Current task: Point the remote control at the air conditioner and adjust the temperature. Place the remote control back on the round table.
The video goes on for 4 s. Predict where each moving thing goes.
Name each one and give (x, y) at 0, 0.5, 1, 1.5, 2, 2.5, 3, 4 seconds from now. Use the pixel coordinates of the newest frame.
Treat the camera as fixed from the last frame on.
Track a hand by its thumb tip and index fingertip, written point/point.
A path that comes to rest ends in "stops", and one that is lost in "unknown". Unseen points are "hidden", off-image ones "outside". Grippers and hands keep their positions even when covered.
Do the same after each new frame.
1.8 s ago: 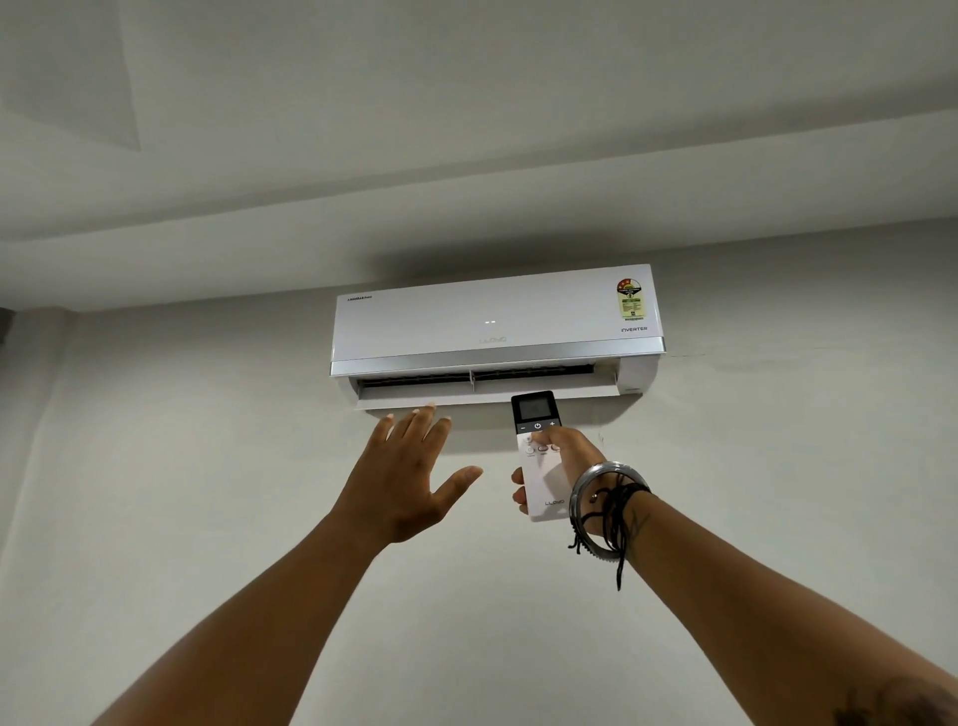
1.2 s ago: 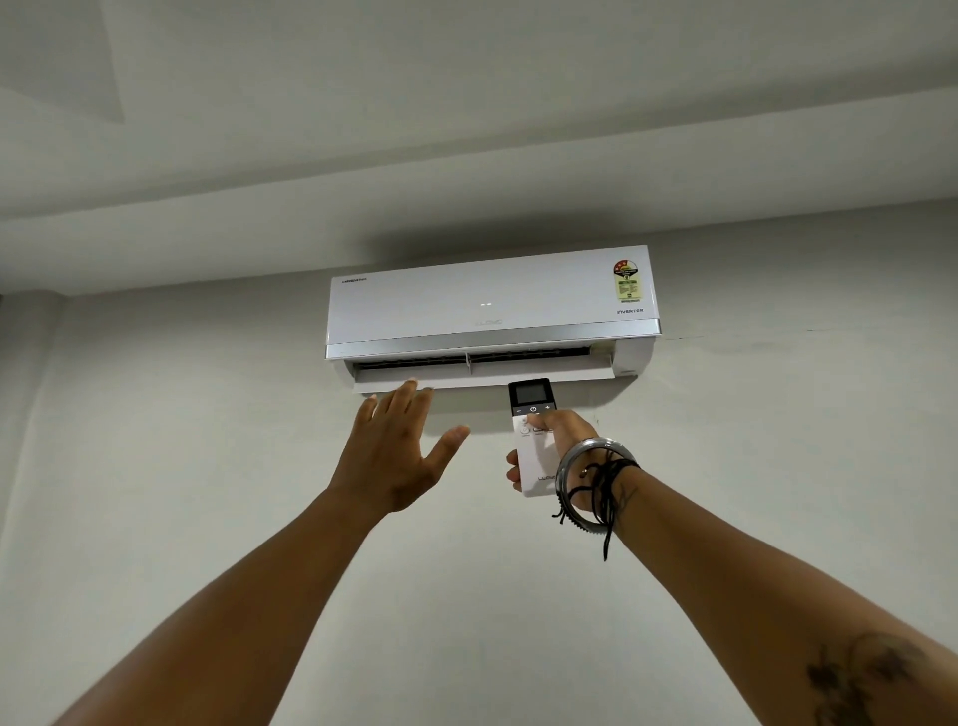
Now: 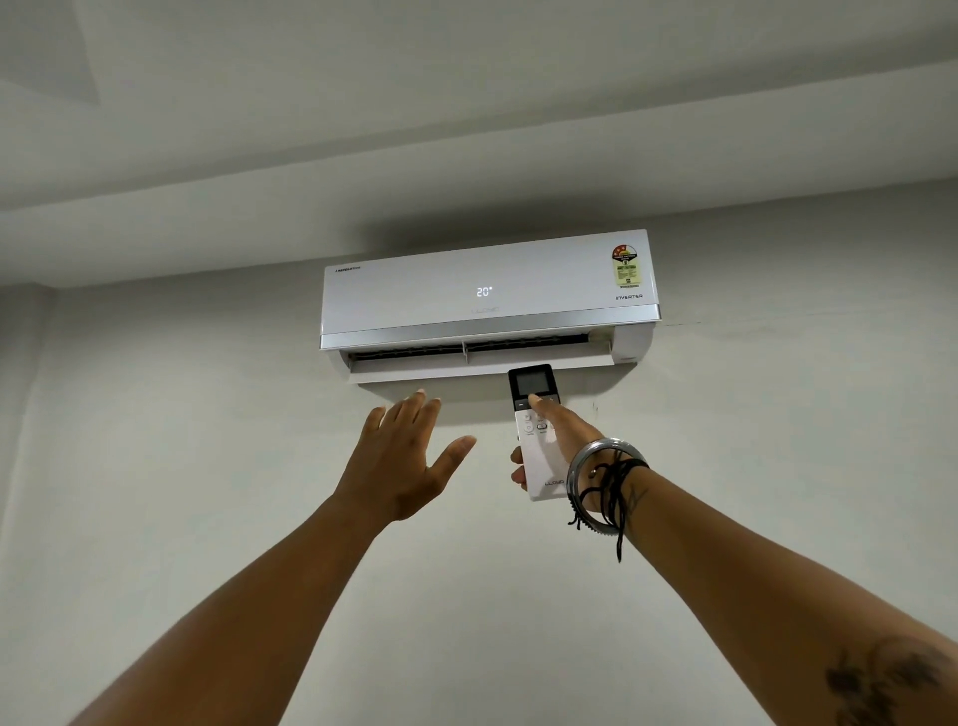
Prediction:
white and black remote control: (539, 431) (532, 447) (529, 445) (531, 447) (534, 435) (538, 440) (576, 642) outside
left hand: (464, 439)/(436, 401) (462, 451)/(435, 412) (458, 450)/(431, 410) (466, 448)/(438, 408) (469, 443)/(441, 402) (473, 448)/(444, 406) (504, 645)/(470, 597) outside
right hand: (526, 403)/(521, 438) (510, 425)/(514, 449) (507, 423)/(508, 450) (511, 429)/(514, 453) (514, 421)/(515, 437) (521, 427)/(521, 442) (534, 625)/(568, 617) unknown

